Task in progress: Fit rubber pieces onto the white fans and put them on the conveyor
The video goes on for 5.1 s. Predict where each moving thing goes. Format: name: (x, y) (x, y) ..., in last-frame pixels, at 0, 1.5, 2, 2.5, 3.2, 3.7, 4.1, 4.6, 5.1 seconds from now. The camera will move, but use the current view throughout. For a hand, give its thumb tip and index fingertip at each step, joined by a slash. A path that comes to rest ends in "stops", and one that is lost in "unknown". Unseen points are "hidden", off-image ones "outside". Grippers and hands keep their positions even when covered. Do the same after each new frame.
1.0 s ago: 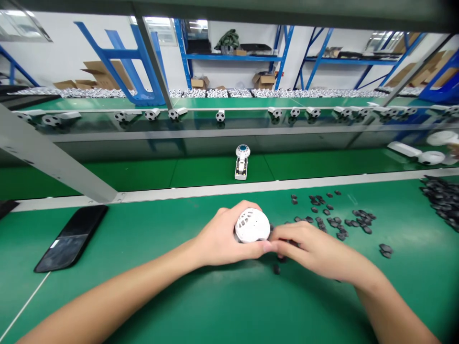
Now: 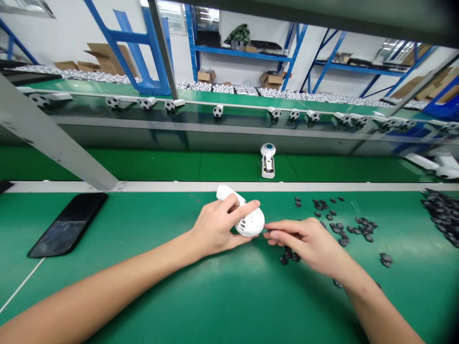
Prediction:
white handheld fan: (243, 213) (247, 215) (244, 215) (237, 208) (239, 201) (243, 199) (252, 203) (252, 205) (247, 202)
black rubber piece: (266, 230) (253, 239) hidden hidden hidden hidden hidden hidden hidden
black rubber piece: hidden hidden hidden hidden hidden (264, 231) (256, 237) (254, 239) hidden
left hand: (253, 233)/(257, 205) (265, 260)/(255, 212) (253, 239)/(252, 211) (246, 218)/(244, 200) (251, 220)/(246, 201) (253, 238)/(258, 212) (264, 258)/(262, 227) (266, 256)/(260, 233) (255, 232)/(252, 223)
right hand: (273, 235)/(263, 232) (255, 240)/(269, 256) (287, 217)/(279, 221) (277, 228)/(272, 229) (274, 228)/(276, 228) (264, 234)/(263, 237) (253, 242)/(259, 247) (253, 241)/(263, 250) (278, 226)/(273, 228)

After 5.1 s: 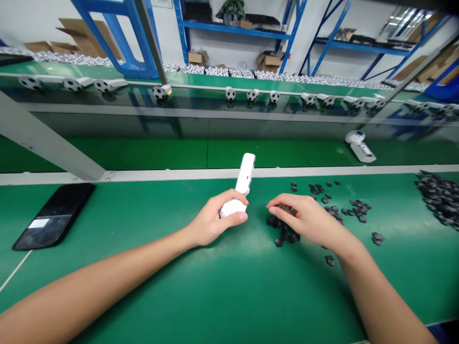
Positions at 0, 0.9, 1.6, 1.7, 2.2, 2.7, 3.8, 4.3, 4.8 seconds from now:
white handheld fan: (240, 187) (243, 182) (253, 191) (255, 193) (252, 197) (197, 139) (294, 156) stops
left hand: (248, 216)/(246, 208) (244, 222)/(241, 175) (256, 226)/(247, 201) (256, 230)/(247, 204) (246, 218)/(242, 202) (196, 159)/(186, 150) (218, 189)/(221, 174) (218, 191)/(222, 179) (219, 192)/(221, 184)
right hand: (272, 210)/(267, 212) (256, 215)/(260, 223) (246, 216)/(249, 223) (246, 217)/(249, 225) (254, 214)/(245, 221) (290, 217)/(288, 215) (290, 220)/(295, 223) (282, 196)/(288, 199) (287, 217)/(285, 216)

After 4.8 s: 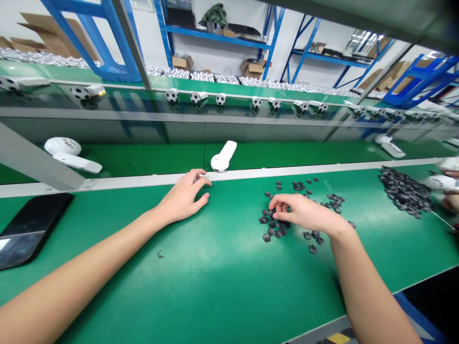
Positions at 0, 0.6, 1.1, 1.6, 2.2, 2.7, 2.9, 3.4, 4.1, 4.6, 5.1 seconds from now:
left hand: (208, 195)/(211, 187) (209, 195)/(209, 189) (209, 195)/(211, 190) (209, 195)/(211, 190) (209, 195)/(211, 190) (208, 195)/(211, 190) (209, 195)/(211, 190) (212, 194)/(212, 188) (185, 166)/(218, 169) (185, 165)/(216, 172) (201, 175)/(221, 186)
right hand: (274, 214)/(271, 213) (272, 214)/(272, 214) (268, 210)/(266, 212) (266, 221)/(269, 223) (277, 228)/(277, 223) (278, 225)/(277, 223) (276, 225)/(274, 224) (275, 224)/(273, 226) (274, 225)/(274, 227) (275, 225)/(275, 227) (279, 193)/(279, 194)

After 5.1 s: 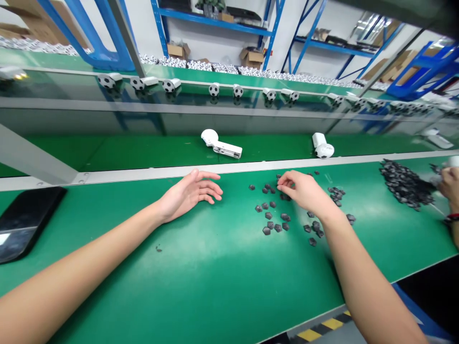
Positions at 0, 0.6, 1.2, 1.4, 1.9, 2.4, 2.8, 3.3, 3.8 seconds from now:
white handheld fan: (220, 145) (220, 145) (220, 145) (220, 145) (220, 145) (259, 140) (206, 219) (200, 261) (208, 224)
left hand: (199, 168)/(220, 179) (203, 174)/(220, 182) (206, 178)/(220, 184) (209, 179)/(221, 185) (213, 184)/(222, 188) (219, 196)/(223, 197) (205, 188)/(232, 208) (227, 210)/(236, 269) (232, 219)/(236, 206)
right hand: (279, 187)/(280, 188) (281, 199)/(283, 198) (267, 230)/(268, 231) (260, 206)/(262, 207) (254, 194)/(258, 199) (258, 149)/(264, 147) (232, 202)/(225, 201) (265, 203)/(223, 221) (277, 166)/(253, 173)

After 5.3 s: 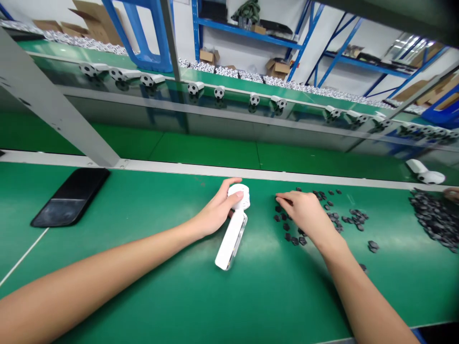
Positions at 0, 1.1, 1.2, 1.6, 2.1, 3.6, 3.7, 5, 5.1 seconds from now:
white handheld fan: (234, 225) (222, 235) (224, 233) (228, 228) (233, 217) hidden hidden (265, 208) (257, 204)
left hand: (243, 191)/(243, 183) (258, 220)/(246, 196) (257, 218)/(247, 195) (250, 207)/(245, 193) (248, 200)/(240, 183) (273, 230)/(260, 192) (274, 232)/(263, 193) (256, 231)/(253, 196) (253, 224)/(251, 193)
right hand: (279, 198)/(274, 199) (249, 214)/(252, 222) (250, 212)/(253, 221) (284, 203)/(277, 205) (275, 207)/(276, 209) (259, 216)/(265, 200) (259, 218)/(262, 194) (275, 221)/(272, 222) (271, 219)/(266, 214)

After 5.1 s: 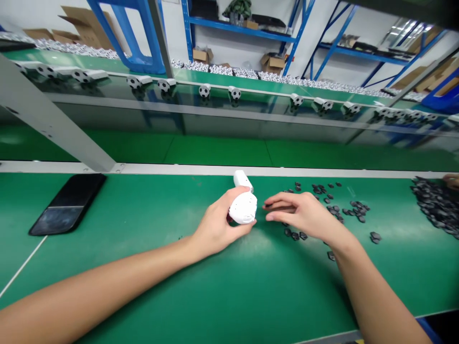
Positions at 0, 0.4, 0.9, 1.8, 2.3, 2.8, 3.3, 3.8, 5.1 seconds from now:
white handheld fan: (243, 201) (243, 199) (243, 200) (240, 207) (238, 205) (241, 183) (241, 187) (240, 188) (258, 196)
left hand: (252, 222)/(248, 190) (253, 224)/(252, 192) (264, 239)/(253, 195) (254, 243)/(248, 212) (251, 233)/(248, 207) (246, 225)/(254, 202) (257, 233)/(254, 206) (248, 214)/(250, 204) (252, 234)/(254, 202)
right hand: (269, 216)/(264, 210) (258, 227)/(259, 230) (252, 226)/(262, 233) (286, 213)/(284, 210) (278, 211)/(277, 211) (252, 222)/(255, 224) (243, 221)/(260, 229) (275, 194)/(270, 200) (244, 224)/(246, 222)

